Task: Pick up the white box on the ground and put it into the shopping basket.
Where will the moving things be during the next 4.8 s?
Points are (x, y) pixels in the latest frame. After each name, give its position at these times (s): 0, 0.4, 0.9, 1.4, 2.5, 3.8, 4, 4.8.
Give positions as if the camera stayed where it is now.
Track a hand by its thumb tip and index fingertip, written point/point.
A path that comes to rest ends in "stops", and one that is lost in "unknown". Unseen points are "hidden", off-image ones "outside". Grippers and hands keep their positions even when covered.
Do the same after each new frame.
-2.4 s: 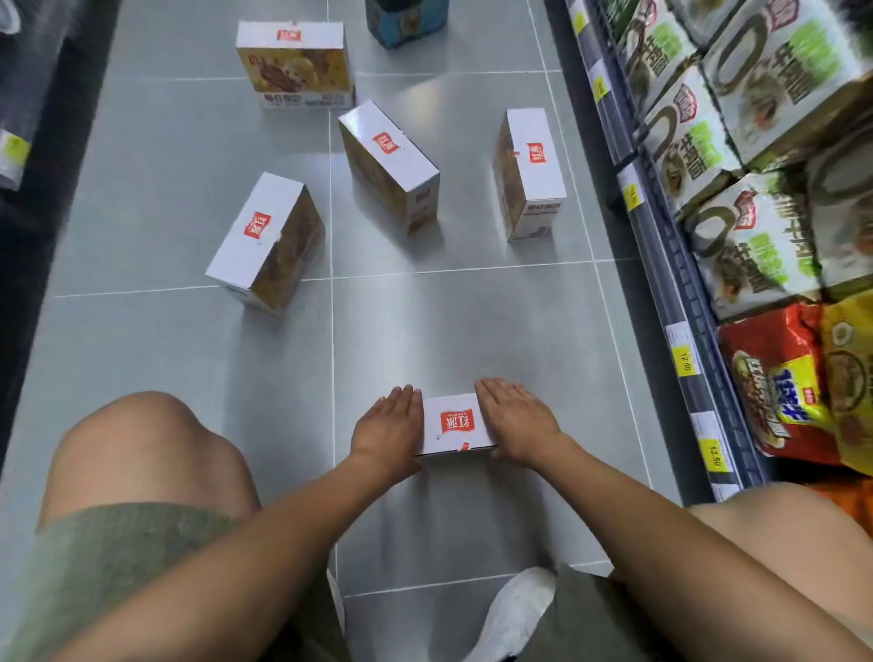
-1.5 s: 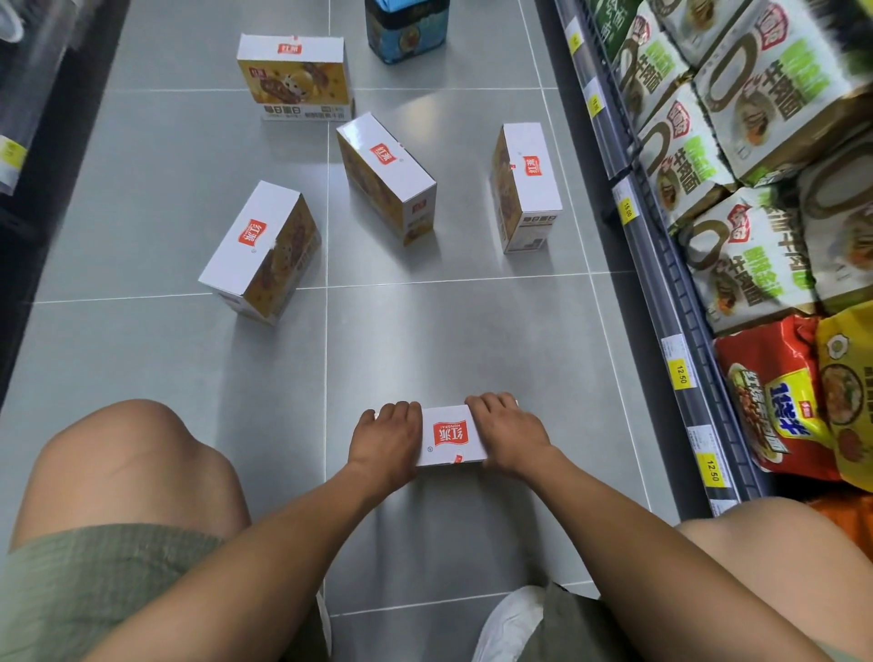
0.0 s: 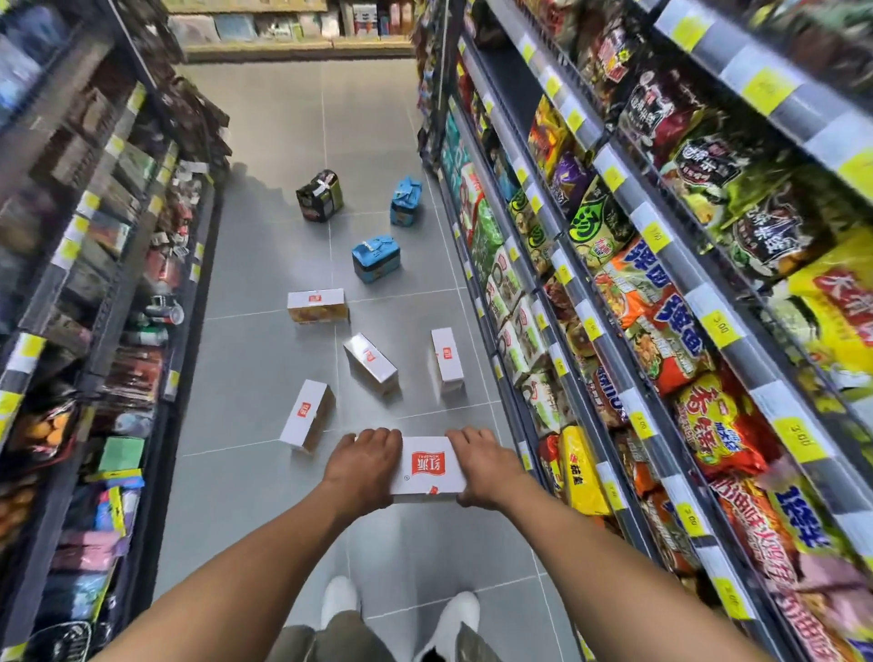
white box with red logo: (427, 465) (506, 475) (576, 626) outside outside hidden hidden outside
left hand: (394, 492)/(394, 441) (472, 479)/(501, 432) (542, 606)/(619, 591) outside unknown
right hand: (458, 497)/(451, 433) (523, 525)/(552, 464) outside outside unknown

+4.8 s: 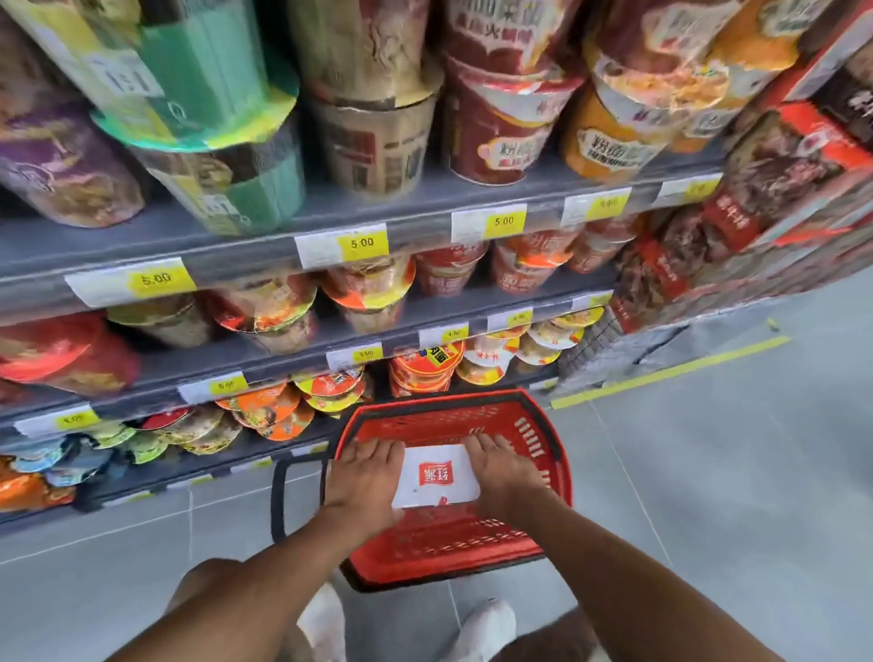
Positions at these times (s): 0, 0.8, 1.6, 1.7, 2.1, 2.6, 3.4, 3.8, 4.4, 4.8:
white box with red logo: (435, 475) (425, 456) (421, 460) (421, 460) (421, 460) (421, 460) (421, 460) (421, 460) hidden hidden
left hand: (404, 505)/(398, 436) (399, 477)/(398, 440) (403, 488)/(399, 418) (403, 484)/(397, 405) (389, 471)/(382, 335) (329, 498)/(279, 354) outside unknown
right hand: (466, 493)/(468, 434) (437, 467)/(440, 431) (455, 485)/(458, 420) (459, 481)/(466, 411) (455, 469)/(497, 348) (402, 474)/(407, 320) outside unknown

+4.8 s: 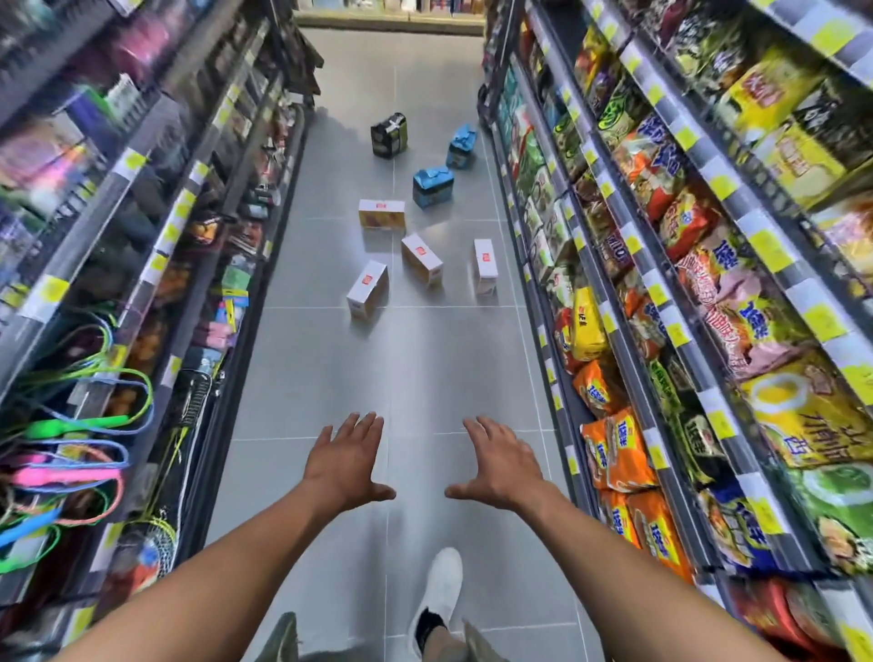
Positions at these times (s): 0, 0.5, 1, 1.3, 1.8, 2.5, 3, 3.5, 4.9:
white box with red logo: (368, 289) (368, 289) (368, 289) (368, 289) (368, 289) (368, 289) (368, 289) (369, 289) (327, 190)
left hand: (398, 482)/(376, 408) (401, 377)/(372, 324) (371, 291)/(347, 249) (374, 260)/(350, 224) (390, 209)/(357, 185) (357, 192)/(324, 178) (363, 234)/(334, 223) (370, 288)/(350, 283) (316, 174)/(296, 167)
right hand: (446, 486)/(469, 413) (446, 382)/(460, 328) (412, 284)/(427, 244) (411, 251)/(421, 216) (420, 203)/(417, 175) (377, 177)/(359, 156) (377, 222)/(356, 210) (381, 273)/(363, 265) (338, 155)/(318, 148)

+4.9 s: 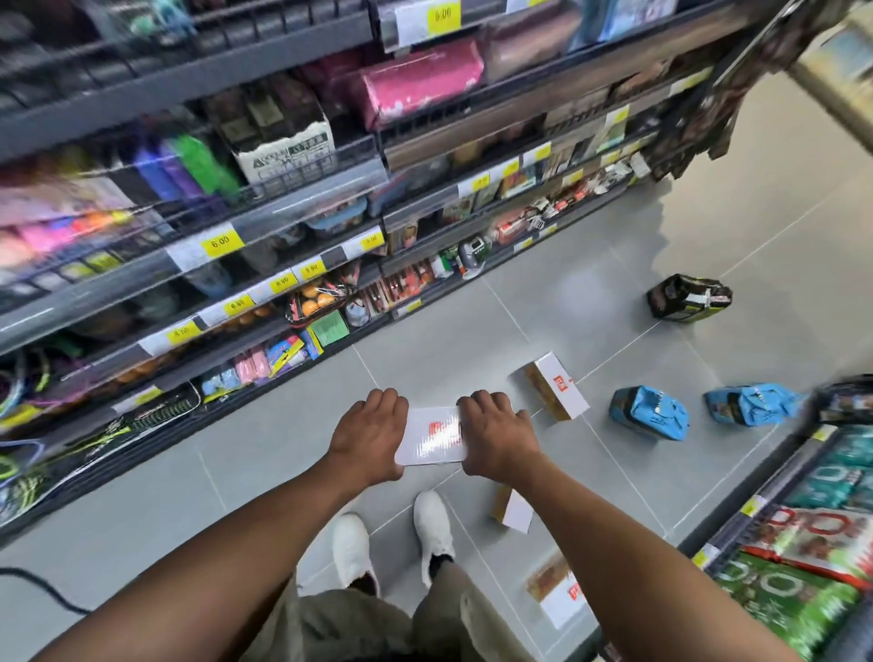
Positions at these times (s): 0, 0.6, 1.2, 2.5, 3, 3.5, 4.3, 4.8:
white box with red logo: (434, 434) (386, 417) (165, 601) outside outside outside outside outside
left hand: (393, 471)/(394, 420) (358, 469)/(328, 417) outside outside outside unknown
right hand: (468, 457)/(464, 410) (417, 433)/(388, 378) (166, 636)/(96, 609) outside outside outside unknown

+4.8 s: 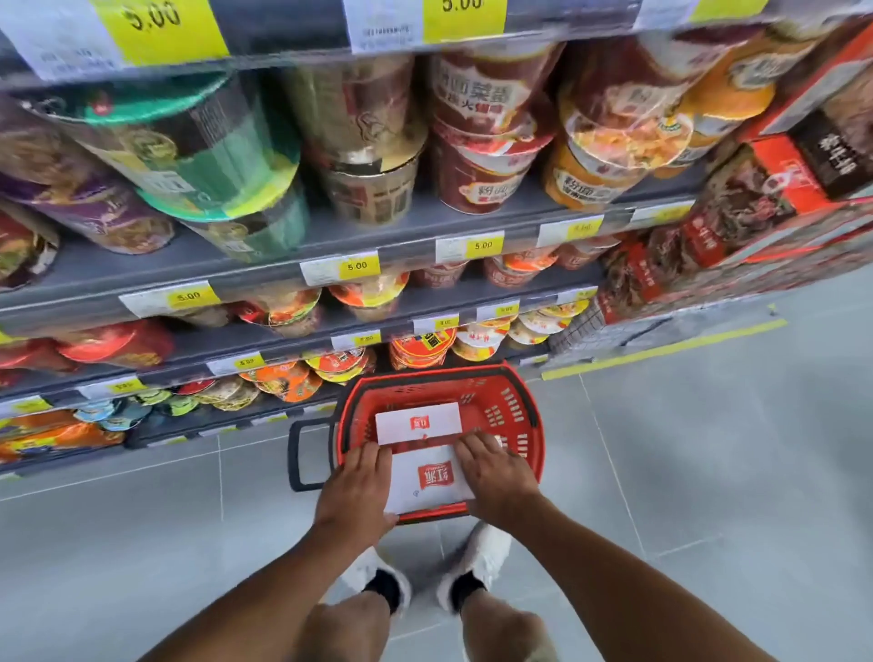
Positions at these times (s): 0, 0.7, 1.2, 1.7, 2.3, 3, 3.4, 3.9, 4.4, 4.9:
white box with red logo: (427, 479) (423, 464) (421, 460) (418, 460) (418, 460) (418, 460) (418, 460) hidden hidden hidden
left hand: (396, 538)/(384, 467) (387, 492)/(392, 462) (388, 468)/(394, 440) (388, 471)/(384, 419) (392, 455)/(357, 370) outside outside outside outside unknown
right hand: (462, 493)/(453, 431) (449, 467)/(440, 441) (443, 468)/(437, 438) (443, 466)/(445, 410) (463, 461)/(469, 365) (208, 617)/(141, 494) outside outside outside outside

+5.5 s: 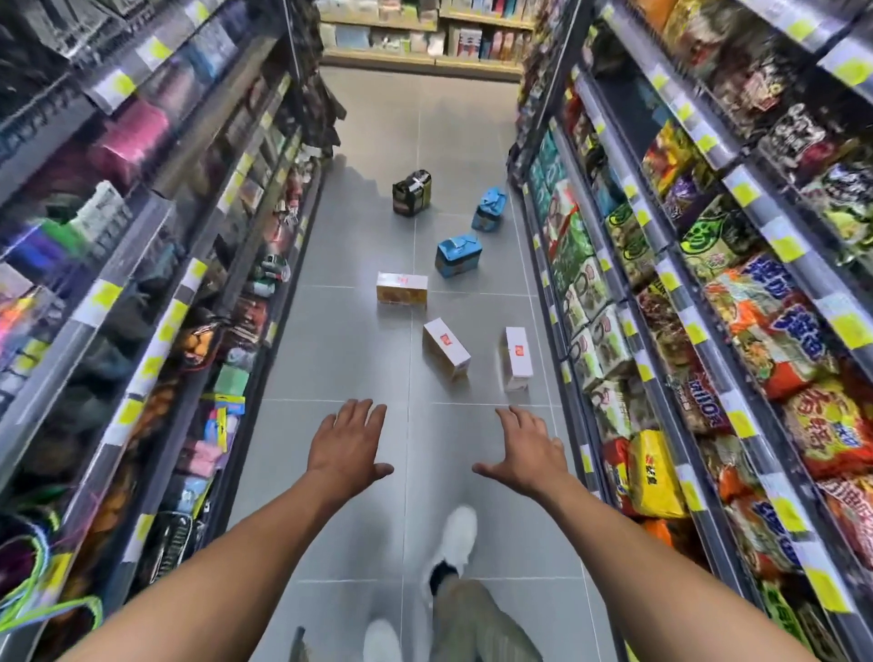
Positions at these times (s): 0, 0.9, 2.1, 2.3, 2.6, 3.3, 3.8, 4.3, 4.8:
white box with red logo: (446, 347) (446, 347) (447, 348) (446, 353) (450, 340) (497, 253) (551, 264) (561, 301) (505, 408)
left hand: (395, 460)/(381, 399) (423, 269)/(427, 235) (435, 333)/(448, 323) (439, 335)/(447, 328) (439, 323)/(445, 315) (490, 221)/(503, 209) (542, 228)/(570, 219) (560, 259)/(597, 266) (515, 358)/(550, 385)
right hand: (472, 464)/(501, 407) (475, 280)/(496, 263) (447, 349)/(465, 341) (447, 353)/(464, 345) (452, 340)/(469, 330) (510, 247)/(532, 233) (552, 254)/(585, 249) (547, 285)/(589, 300) (477, 379)/(507, 420)

